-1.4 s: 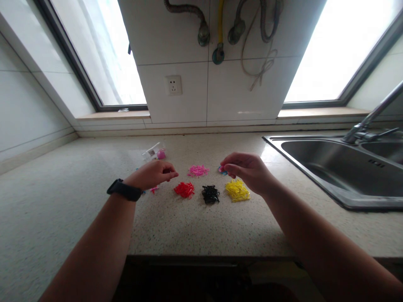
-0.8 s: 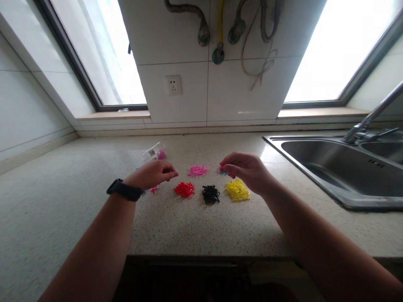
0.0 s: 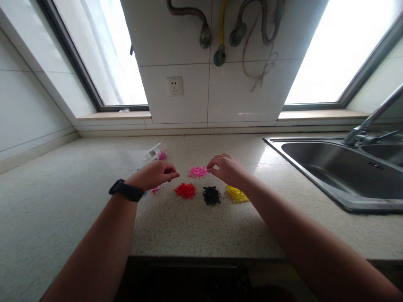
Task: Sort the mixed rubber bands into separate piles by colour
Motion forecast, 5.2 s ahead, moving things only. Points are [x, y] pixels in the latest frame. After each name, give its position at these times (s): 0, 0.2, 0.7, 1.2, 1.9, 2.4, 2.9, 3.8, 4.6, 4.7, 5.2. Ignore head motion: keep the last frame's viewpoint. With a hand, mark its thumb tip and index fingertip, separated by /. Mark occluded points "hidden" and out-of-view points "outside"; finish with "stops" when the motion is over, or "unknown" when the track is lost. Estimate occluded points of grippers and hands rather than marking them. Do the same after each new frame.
left hand: [180, 176]/[175, 180] [180, 175]/[175, 180] [179, 175]/[174, 179] [170, 162]/[167, 168] [155, 160]/[154, 159] [159, 163]/[161, 160] [158, 165]/[159, 163] [156, 161]/[156, 162] [158, 162]/[157, 163] [158, 163]/[158, 164] [159, 165]/[160, 165]
right hand: [208, 170]/[208, 170] [207, 172]/[206, 172] [209, 168]/[208, 168] [219, 165]/[218, 166] [224, 164]/[222, 165] [223, 165]/[222, 167] unknown

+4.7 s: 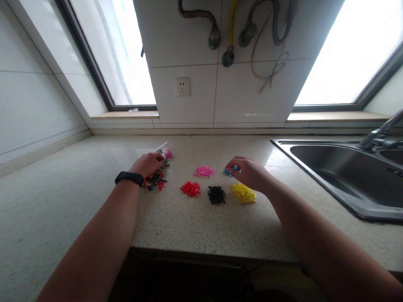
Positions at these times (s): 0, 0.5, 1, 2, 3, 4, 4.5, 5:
blue rubber band: hidden hidden hidden [167, 152] [213, 164] [221, 163] [224, 163] [226, 165]
left hand: [165, 162]/[164, 163] [165, 163]/[166, 163] [165, 161]/[165, 161] [167, 153]/[166, 153] [211, 167]/[209, 170] [207, 164]/[207, 172] [205, 163]/[204, 172] [206, 167]/[208, 169]
right hand: [229, 169]/[227, 171] [227, 170]/[226, 172] [227, 171]/[226, 172] [228, 172]/[226, 173] [218, 168]/[216, 166] [223, 164]/[222, 165] [228, 160]/[224, 164] [229, 162]/[226, 161]

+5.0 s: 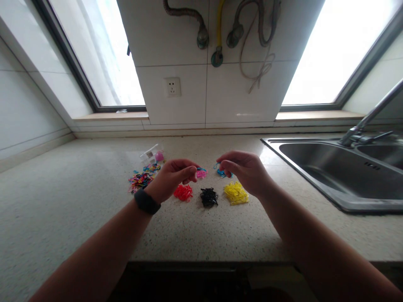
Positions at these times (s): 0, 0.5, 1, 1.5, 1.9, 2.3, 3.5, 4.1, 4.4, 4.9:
blue rubber band: [217, 166] [218, 166] [225, 164] [226, 168] hidden hidden hidden hidden hidden hidden
blue rubber band: [200, 169] [203, 172] [199, 175] [199, 175] [200, 176] [201, 176] [220, 167] [224, 167] hidden hidden
left hand: [196, 169]/[199, 170] [196, 173]/[200, 170] [196, 174]/[199, 172] [197, 173]/[200, 172] [197, 176]/[199, 173] [196, 176]/[199, 173] [221, 166]/[217, 171] [224, 166]/[223, 166] [220, 165]/[221, 165] [189, 161]/[190, 161]
right hand: [220, 163]/[217, 162] [220, 165]/[217, 163] [228, 159]/[223, 158] [228, 166]/[227, 167] [228, 164]/[228, 167] [227, 165]/[227, 168] [230, 157]/[228, 165] stops

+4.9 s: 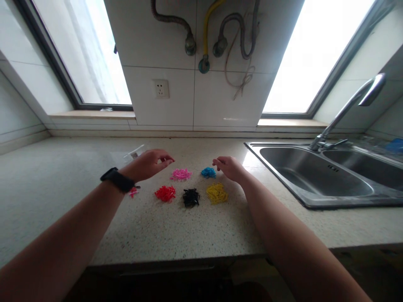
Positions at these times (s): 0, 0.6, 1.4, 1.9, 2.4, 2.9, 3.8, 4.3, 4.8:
left hand: [173, 162]/[175, 162] [129, 158]/[131, 158] [127, 169]/[128, 169] [129, 178]/[131, 176] [129, 175]/[129, 176] [129, 169]/[129, 169] [135, 162]/[135, 161] [137, 160]/[139, 160] [158, 158]/[161, 159]
right hand: [214, 161]/[213, 167] [214, 164]/[213, 170] [213, 165]/[213, 171] [212, 166]/[214, 173] [212, 167]/[214, 173] [212, 167]/[214, 174] [211, 167]/[214, 174] [211, 167]/[213, 174] [205, 168]/[205, 172]

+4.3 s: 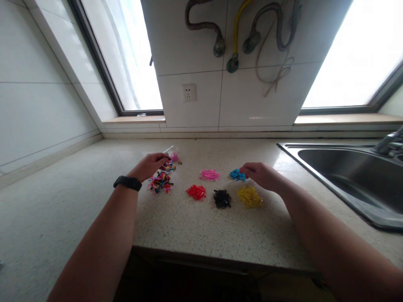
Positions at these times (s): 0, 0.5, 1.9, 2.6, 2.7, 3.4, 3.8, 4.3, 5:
black rubber band: hidden [190, 159] [225, 160] [223, 160] [224, 161] [225, 166] [228, 184] [226, 195] hidden
pink rubber band: hidden [190, 163] [231, 163] [238, 162] [238, 163] [241, 162] [244, 162] [242, 163] [231, 170]
left hand: [170, 160]/[172, 161] [190, 159]/[192, 160] [226, 163]/[225, 163] [223, 164]/[222, 161] [224, 165]/[223, 161] [224, 166]/[226, 164] [228, 184]/[232, 182] [222, 196]/[227, 197] [230, 178]/[228, 171]
right hand: [241, 170]/[243, 177] [236, 170]/[235, 175] [233, 166]/[236, 164] [241, 164]/[245, 161] [242, 164]/[245, 162] [245, 164]/[249, 161] [247, 163]/[250, 161] [244, 165]/[248, 163] [236, 172]/[238, 169]

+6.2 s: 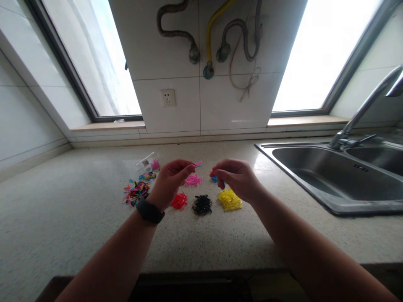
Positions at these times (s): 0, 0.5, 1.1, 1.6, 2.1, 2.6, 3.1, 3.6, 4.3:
red rubber band: [211, 174] [206, 178] [179, 198] hidden hidden hidden hidden hidden hidden
pink rubber band: [198, 164] [193, 161] [187, 155] [190, 157] [198, 163] [198, 166] [195, 162] [194, 165] [197, 165]
blue rubber band: [201, 163] [196, 158] [189, 154] [193, 155] [202, 163] [202, 166] [207, 162] stops
left hand: [194, 167]/[195, 167] [190, 163]/[190, 164] [185, 158]/[185, 160] [187, 160]/[188, 162] [194, 166]/[194, 167] [195, 166]/[195, 168] [190, 162]/[191, 168] [188, 165]/[190, 169] [191, 167]/[192, 166]
right hand: [214, 172]/[213, 172] [211, 179]/[211, 175] [183, 199]/[182, 200] [186, 193]/[186, 192] [202, 167]/[201, 163] [203, 168]/[203, 167] [213, 162]/[212, 162] stops

